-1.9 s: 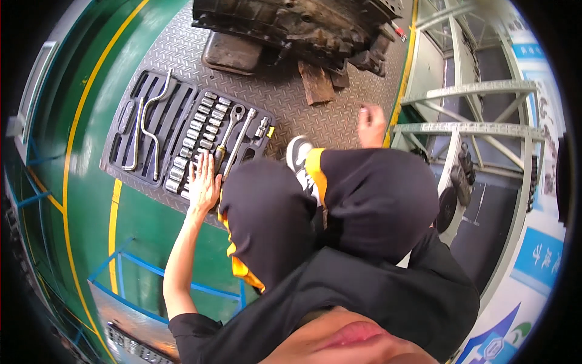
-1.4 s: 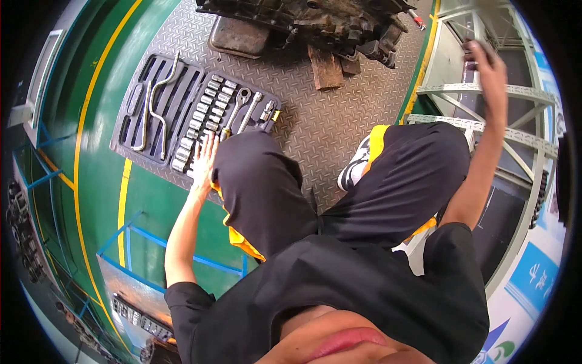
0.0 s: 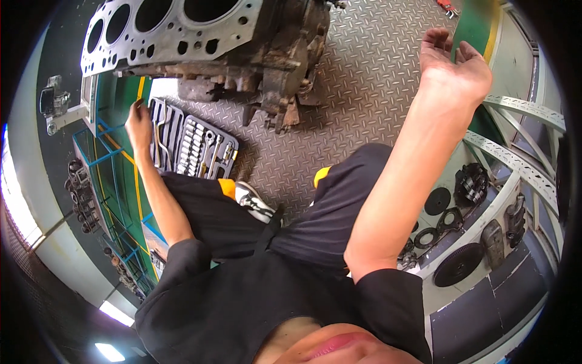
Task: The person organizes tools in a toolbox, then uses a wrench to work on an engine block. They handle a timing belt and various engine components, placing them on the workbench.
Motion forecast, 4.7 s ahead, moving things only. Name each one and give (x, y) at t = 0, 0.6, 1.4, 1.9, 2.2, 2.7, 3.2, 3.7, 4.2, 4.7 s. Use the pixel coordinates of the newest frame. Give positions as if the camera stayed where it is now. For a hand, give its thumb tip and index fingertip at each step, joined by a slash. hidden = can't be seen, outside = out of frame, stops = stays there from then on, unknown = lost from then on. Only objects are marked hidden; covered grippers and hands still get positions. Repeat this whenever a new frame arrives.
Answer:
left hand: (144, 106)/(144, 102) (133, 119)/(130, 112) (154, 119)/(158, 116) (282, 131)/(224, 104) (282, 128)/(223, 105) (313, 121)/(238, 108) (318, 129)/(257, 111) (329, 136)/(266, 112) (279, 125)/(268, 103) (267, 117)/(251, 103)
right hand: (457, 51)/(451, 47) (475, 66)/(476, 66) (485, 67)/(486, 69) unknown

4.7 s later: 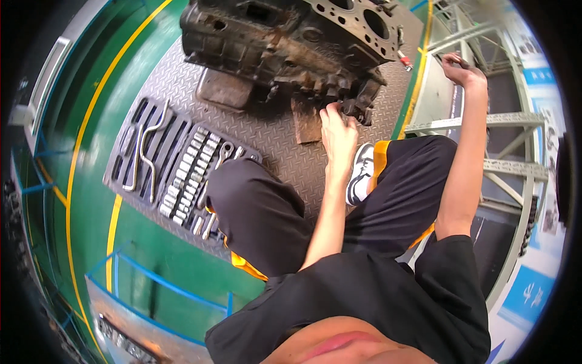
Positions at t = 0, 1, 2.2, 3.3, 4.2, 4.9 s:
left hand: (348, 116)/(335, 103) (191, 86)/(178, 92) (183, 51)/(176, 53) (181, 92)/(152, 80) (200, 67)/(183, 61) (387, 99)/(383, 97)
right hand: (460, 56)/(461, 57) (438, 39)/(433, 38) (398, 30)/(403, 41) (394, 29)/(395, 34) (403, 26)/(402, 32) (403, 28)/(403, 34)

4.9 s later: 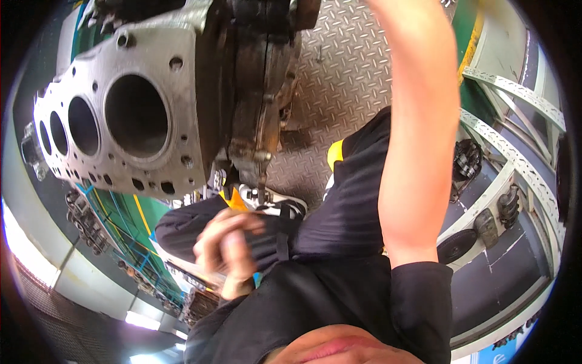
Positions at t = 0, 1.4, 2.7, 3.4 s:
small dark bolt: (319, 55) (306, 45) (321, 60) (304, 29)
left hand: (224, 232)/(226, 220) (308, 48)/(299, 55) (336, 58)/(349, 64) (316, 33)/(333, 32)

